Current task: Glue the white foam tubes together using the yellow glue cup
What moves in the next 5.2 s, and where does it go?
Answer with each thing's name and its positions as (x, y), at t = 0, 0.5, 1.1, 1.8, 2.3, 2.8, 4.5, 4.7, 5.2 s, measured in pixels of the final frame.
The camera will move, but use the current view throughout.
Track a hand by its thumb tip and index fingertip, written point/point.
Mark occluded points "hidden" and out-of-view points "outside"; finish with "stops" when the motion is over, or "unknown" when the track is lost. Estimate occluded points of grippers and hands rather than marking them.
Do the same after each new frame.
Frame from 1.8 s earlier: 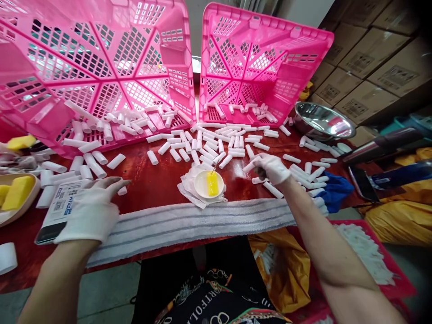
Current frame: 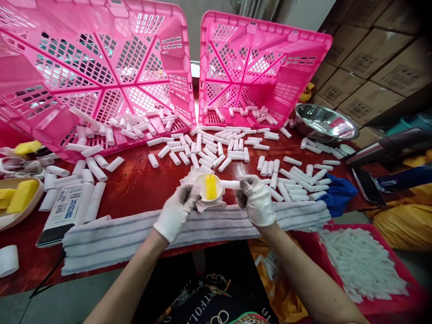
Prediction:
white foam tube: (230, 184) (231, 192) (226, 191) (232, 191) (224, 203) (227, 223) hidden hidden hidden
white foam tube: (194, 192) (205, 199) (209, 201) (189, 199) (203, 207) (217, 222) hidden hidden hidden
white foam tube: (265, 182) (265, 182) (265, 182) (265, 182) (265, 182) (265, 182) (265, 184) (243, 192) (217, 183)
left hand: (200, 192)/(198, 189) (211, 205)/(206, 193) (209, 205)/(207, 196) (199, 200)/(195, 191) (212, 212)/(210, 199) (212, 204)/(217, 220) (169, 184)/(168, 177) (170, 187)/(167, 183) (172, 194)/(168, 189)
right hand: (240, 182)/(240, 183) (239, 181)/(239, 191) (237, 185)/(233, 184) (228, 202)/(226, 198) (233, 192)/(229, 195) (229, 213)/(234, 219) (265, 177)/(260, 180) (251, 179)/(242, 185) (223, 187)/(221, 177)

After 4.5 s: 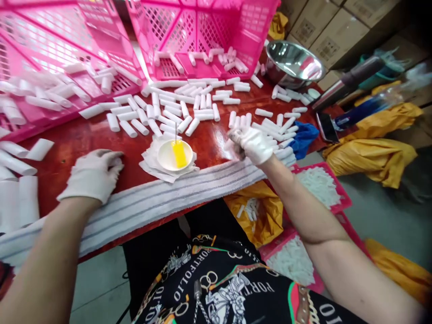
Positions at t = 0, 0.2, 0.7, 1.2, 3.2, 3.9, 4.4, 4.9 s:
white foam tube: (233, 140) (206, 151) (178, 148) (179, 158) hidden hidden hidden hidden
white foam tube: (243, 149) (243, 149) (243, 149) (243, 149) (229, 142) (180, 153) (182, 159) (181, 170)
white foam tube: (113, 122) (113, 122) (113, 122) (113, 122) (101, 130) (115, 154) (128, 170) (164, 182)
left hand: (124, 162)/(121, 154) (125, 165)/(121, 161) (128, 172)/(123, 168) (128, 173)/(125, 168) (109, 135)/(109, 127) (114, 152)/(114, 152) (128, 165)/(129, 164) (170, 183)/(164, 174)
right hand: (231, 131)/(228, 137) (215, 136)/(208, 146) (189, 152)/(186, 142) (186, 162)/(184, 154) (224, 146)/(226, 144) (186, 153)/(184, 152) (186, 161)/(184, 153) (191, 160)/(190, 161)

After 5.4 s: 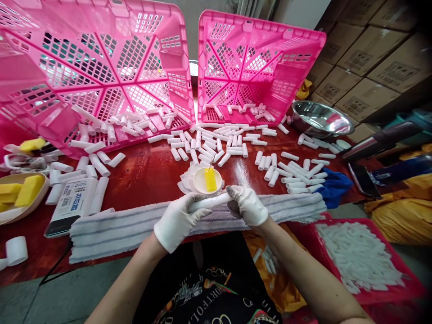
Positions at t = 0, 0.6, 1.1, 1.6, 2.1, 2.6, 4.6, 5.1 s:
white foam tube: (221, 199) (227, 214) hidden hidden hidden hidden hidden hidden
white foam tube: (200, 205) (219, 215) hidden hidden hidden hidden hidden hidden
white foam tube: (117, 160) (117, 160) (138, 163) (156, 165) (185, 176) (186, 177) hidden hidden
white foam tube: hidden hidden hidden (254, 175) (215, 174) (214, 182) hidden hidden
white foam tube: (175, 154) (175, 154) (175, 154) (175, 154) (175, 154) (175, 154) (178, 156) (178, 169)
white foam tube: hidden hidden hidden hidden (265, 169) (265, 169) hidden (246, 177)
left hand: (209, 208)/(205, 200) (216, 202)/(221, 212) (132, 157)/(119, 155) (164, 164)/(158, 164) (190, 175)/(186, 175) (191, 177)/(187, 175) (176, 157)/(182, 153) (181, 170)/(178, 164)
right hand: (226, 186)/(222, 197) (234, 194)/(229, 210) unknown

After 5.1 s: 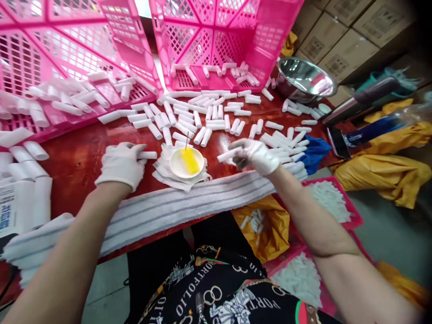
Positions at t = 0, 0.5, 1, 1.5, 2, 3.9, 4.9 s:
white foam tube: (147, 155) (138, 159) (157, 173) (158, 172) (157, 171) hidden hidden
white foam tube: (229, 155) (196, 158) (195, 166) (195, 166) (196, 159) hidden hidden
white foam tube: hidden hidden hidden hidden hidden (152, 143) (161, 163)
left hand: (150, 156)/(146, 148) (147, 158)/(145, 156) (164, 173)/(157, 166) (164, 173)/(159, 167) (164, 173)/(159, 167) (154, 142)/(151, 143) (162, 165)/(160, 158)
right hand: (230, 150)/(226, 147) (199, 159)/(195, 151) (198, 165)/(195, 164) (197, 168)/(195, 159) (198, 159)/(197, 156) unknown

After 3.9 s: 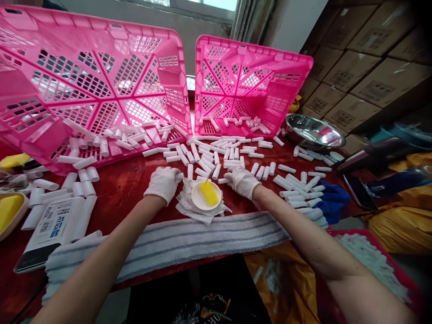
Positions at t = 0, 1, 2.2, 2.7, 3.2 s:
white foam tube: (181, 176) (185, 193) (184, 197) (202, 226) (217, 229)
white foam tube: hidden (212, 192) (216, 204) (223, 224) (229, 227)
left hand: (183, 176)/(179, 176) (187, 196)/(185, 189) (190, 200)/(188, 192) (201, 212)/(201, 228) (208, 215)/(211, 228)

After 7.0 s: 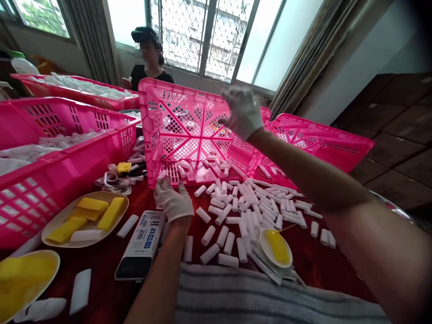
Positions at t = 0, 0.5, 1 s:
large pink plastic basket: (199, 133) (206, 134) (204, 141)
left hand: (181, 182)/(169, 177) (161, 181)/(139, 182) (161, 185)/(144, 182)
right hand: (217, 123)/(220, 97) (218, 103)/(222, 99) (266, 108)/(256, 109)

